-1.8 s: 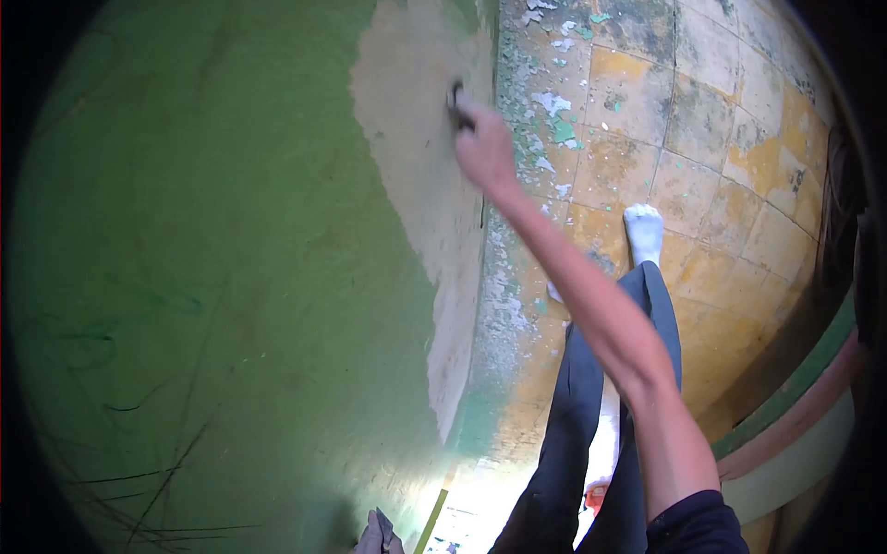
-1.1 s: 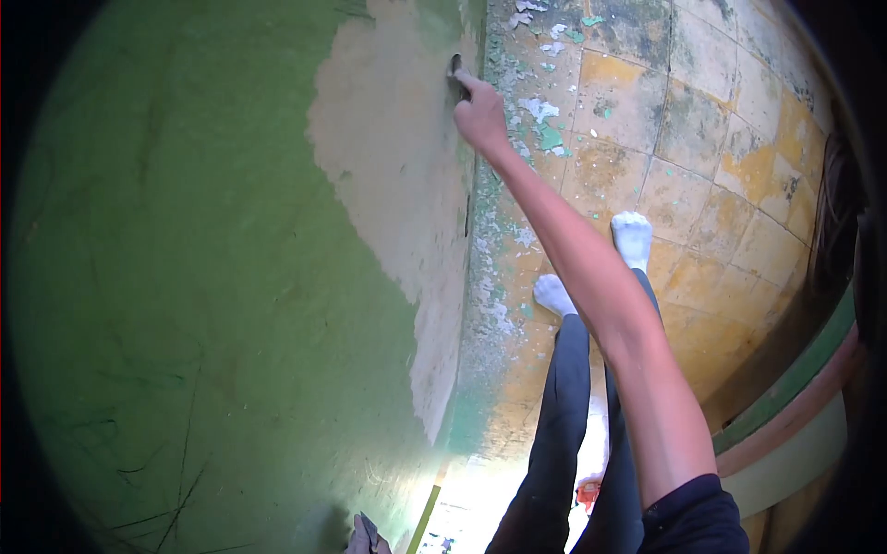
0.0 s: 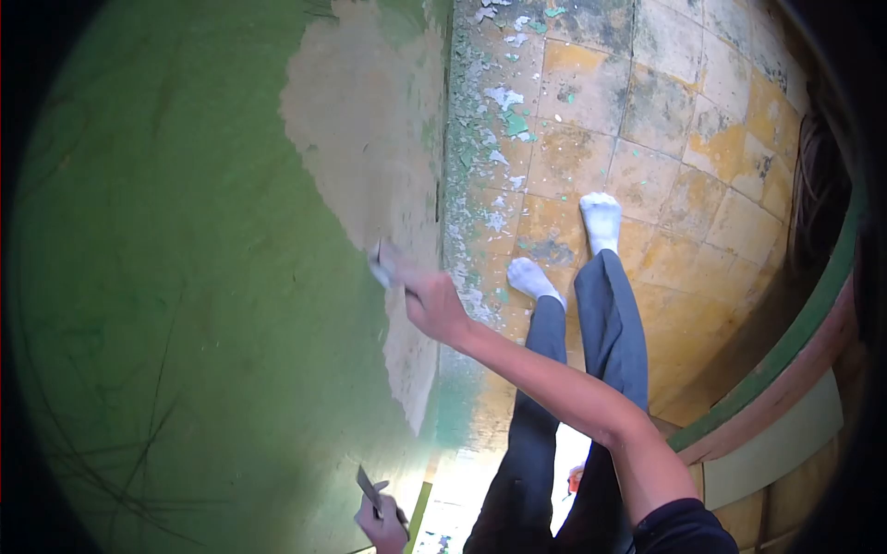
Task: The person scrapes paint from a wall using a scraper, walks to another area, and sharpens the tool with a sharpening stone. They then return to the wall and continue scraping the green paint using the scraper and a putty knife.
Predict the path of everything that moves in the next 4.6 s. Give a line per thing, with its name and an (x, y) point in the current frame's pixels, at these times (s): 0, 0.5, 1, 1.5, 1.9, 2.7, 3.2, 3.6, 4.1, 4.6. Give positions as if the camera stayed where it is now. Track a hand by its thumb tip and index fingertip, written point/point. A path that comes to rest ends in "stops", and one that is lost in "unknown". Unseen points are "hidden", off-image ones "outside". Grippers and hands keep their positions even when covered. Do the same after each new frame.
metal scraper with green handle: (380, 501) (471, 433) (480, 352) (439, 88) (453, 61) (448, 73) (445, 88) (455, 78) (456, 23) (448, 82)
folded gray sandpaper: (383, 265) (476, 388) (482, 324) (385, 294) (387, 288) stops
left hand: (387, 499)/(388, 489) (461, 414)/(476, 411) (475, 352)/(497, 329) (400, 321)/(408, 312) (405, 317)/(413, 308) (404, 305)/(413, 296) (404, 308)/(413, 297) stops
right hand: (417, 284)/(389, 260) (496, 400)/(475, 363) (507, 388)/(496, 327) (437, 94)/(428, 50) (448, 80)/(436, 45) (441, 84)/(430, 45) (443, 92)/(424, 48) (451, 85)/(432, 37) (454, 43)/(436, 8) (447, 95)/(426, 46)

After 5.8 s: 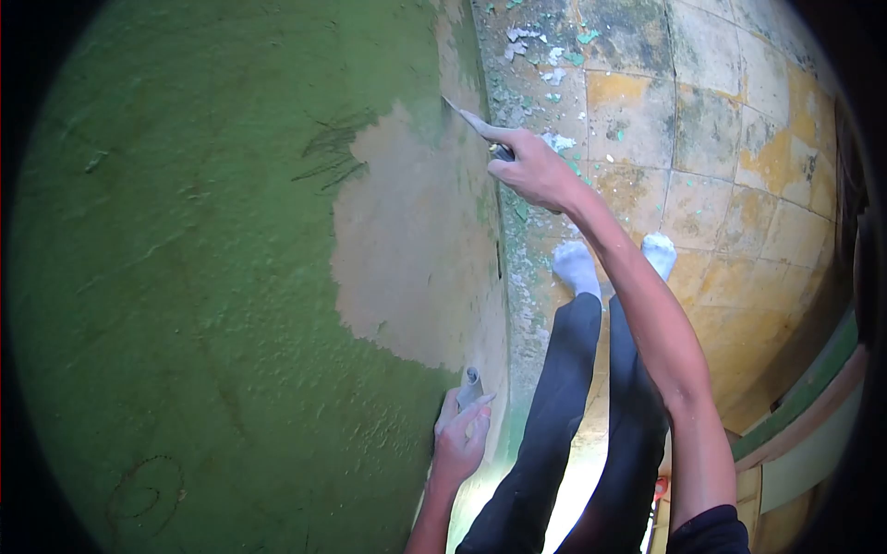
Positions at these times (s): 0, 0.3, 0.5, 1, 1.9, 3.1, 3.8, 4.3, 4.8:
metal scraper with green handle: (500, 147) (498, 103) (502, 130) (503, 112) (483, 115) (490, 219) (512, 226) (614, 354) (633, 349)
folded gray sandpaper: (470, 388) (471, 385) (469, 384) (470, 382) hidden (475, 381) (478, 372) (470, 33) (466, 83)
right hand: (501, 155)/(464, 102) (492, 115)/(467, 67) (487, 131)/(462, 82) (502, 120)/(467, 76) (489, 132)/(453, 75) (485, 208)/(461, 150) (505, 222)/(478, 177) (600, 351)/(608, 307) (621, 346)/(630, 314)

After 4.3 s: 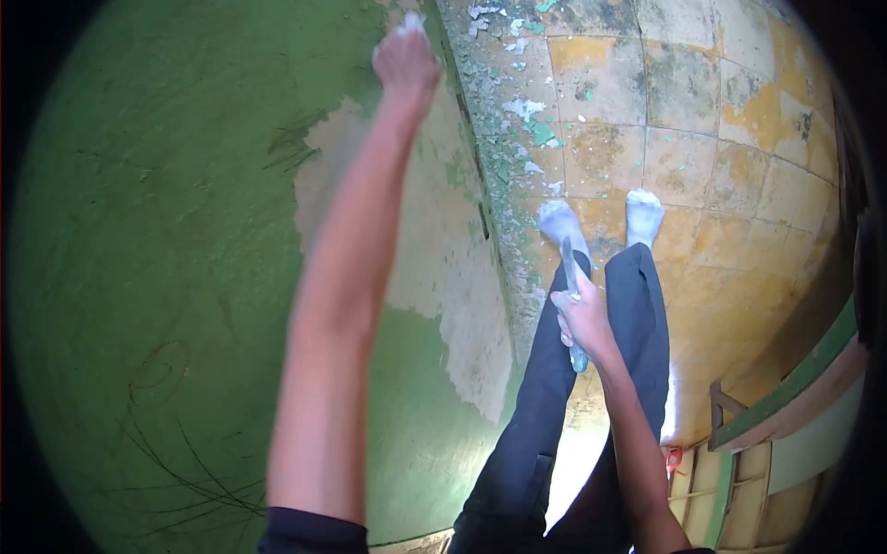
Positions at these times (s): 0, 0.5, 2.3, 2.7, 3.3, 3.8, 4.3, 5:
metal scraper with green handle: (574, 301) (601, 299) (664, 429) (693, 379) (489, 285) (495, 269) (497, 257) (501, 261)
folded gray sandpaper: (412, 25) (429, 64) (478, 267) (458, 127) (486, 364) (475, 357) stops
left hand: (420, 48)/(414, 36) (440, 85)/(441, 81) (479, 262)/(477, 264) (466, 147)/(465, 148) (490, 356)/(486, 360) (479, 351)/(474, 360) (480, 346)/(476, 354) (480, 346)/(476, 352)
right hand: (557, 297)/(569, 256) (587, 295)/(599, 265) (660, 423)/(664, 403) (687, 371)/(699, 340) (476, 274)/(474, 248) (484, 272)/(476, 240) (486, 265)/(476, 232) (488, 266)/(481, 239)

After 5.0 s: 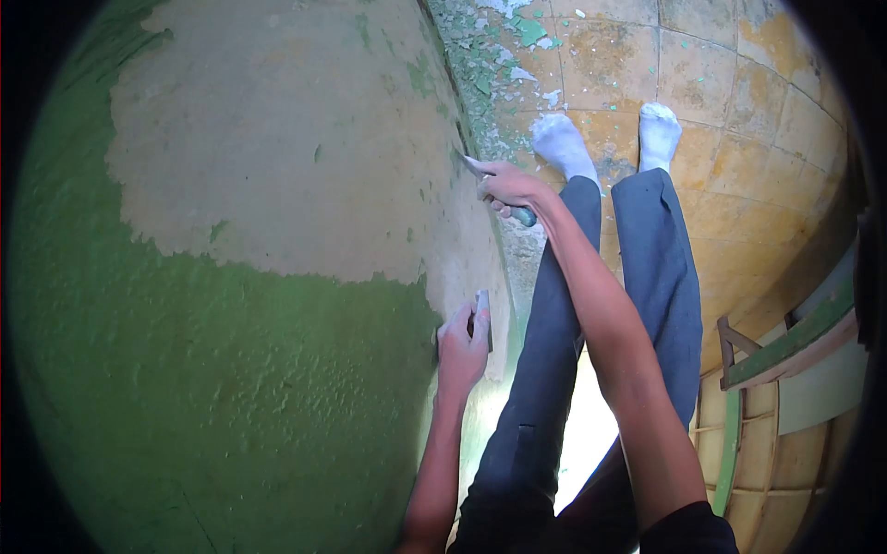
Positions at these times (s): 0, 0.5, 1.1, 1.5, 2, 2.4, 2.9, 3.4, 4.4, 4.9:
metal scraper with green handle: (496, 190) (498, 194) (498, 196) (468, 144) (466, 144) (458, 137) (682, 162) (788, 422) outside outside
folded gray sandpaper: (480, 319) (483, 315) (481, 315) (482, 313) (481, 315) (483, 313) (497, 369) (540, 467) outside outside
left hand: (484, 310)/(480, 317) (501, 318)/(481, 320) (496, 316)/(480, 322) (496, 315)/(479, 321) (497, 314)/(480, 321) (497, 314)/(480, 320) (505, 367)/(494, 368) (547, 468)/(537, 460) outside outside
right hand: (480, 198)/(465, 164) (487, 198)/(468, 166) (482, 194)/(466, 161) (463, 156)/(439, 110) (459, 144)/(431, 99) (445, 123)/(426, 86) (671, 170)/(664, 124) (788, 415)/(789, 413) outside outside/(582, 553)

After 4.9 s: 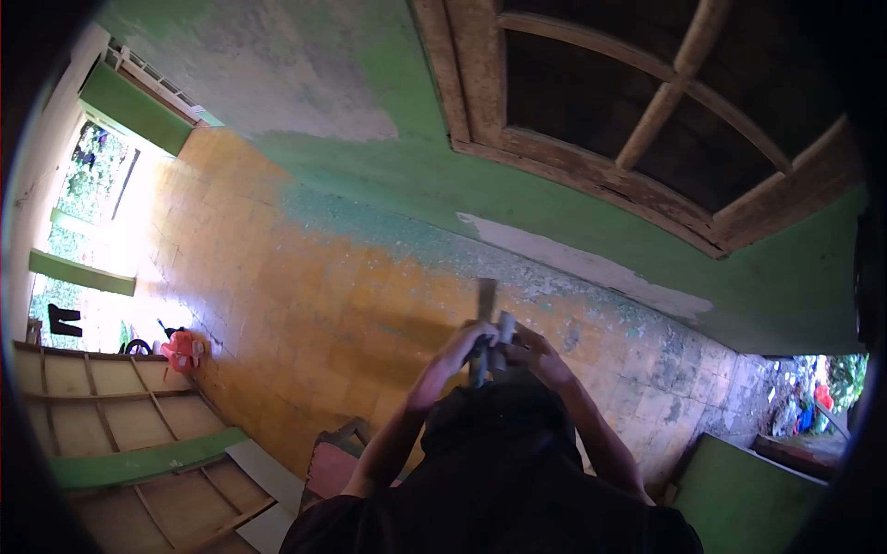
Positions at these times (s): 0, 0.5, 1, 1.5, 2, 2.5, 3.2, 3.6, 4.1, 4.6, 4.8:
metal scraper with green handle: (482, 330) (435, 260) (523, 197) (541, 204) (526, 208) (529, 209) (532, 211) (534, 212) (521, 204) (523, 217) (545, 246)
folded gray sandpaper: (504, 334) (466, 264) (539, 260) (527, 320) (570, 256) (549, 244) (610, 266) (606, 268) (597, 263) (599, 264) (551, 265)
left hand: (491, 329)/(492, 341) (448, 256)/(443, 271) (524, 206)/(513, 209) (542, 210)/(542, 207) (526, 206)/(529, 206) (527, 211)/(532, 207) (532, 211)/(535, 208) (533, 213)/(536, 210) (520, 204)/(524, 203) (521, 225)/(516, 222) (544, 249)/(538, 250)
right hand: (511, 344)/(507, 325) (458, 269)/(452, 263) (533, 255)/(534, 252) (528, 317)/(527, 318) (569, 253)/(570, 254) (550, 245)/(554, 245) (597, 266)/(607, 266) (596, 267)/(604, 266) (591, 267)/(599, 264) (586, 266)/(595, 262) (546, 270)/(554, 263)

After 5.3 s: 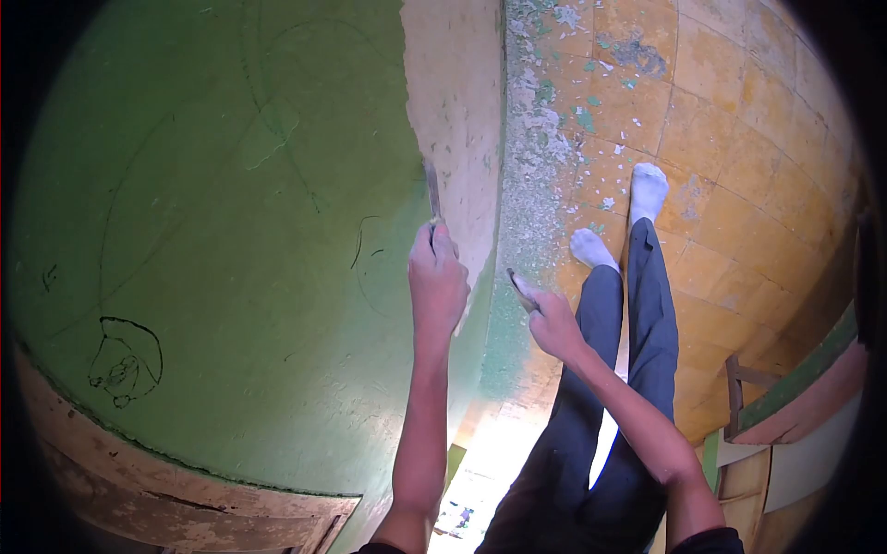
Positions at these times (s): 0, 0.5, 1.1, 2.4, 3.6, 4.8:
metal scraper with green handle: (437, 217) (448, 196) (448, 202) (461, 211) (454, 248) (458, 220)
folded gray sandpaper: (523, 291) (530, 295) (537, 297) (561, 293) (577, 296) (582, 295)
left hand: (438, 227)/(451, 241) (448, 206)/(465, 213) (451, 213)/(461, 218) (460, 216)/(469, 223) (460, 247)/(474, 252) (467, 224)/(478, 225)
right hand: (541, 312)/(520, 277) (549, 321)/(528, 286) (553, 320)/(535, 286) (579, 316)/(561, 280) (593, 317)/(576, 281) (598, 318)/(581, 280)

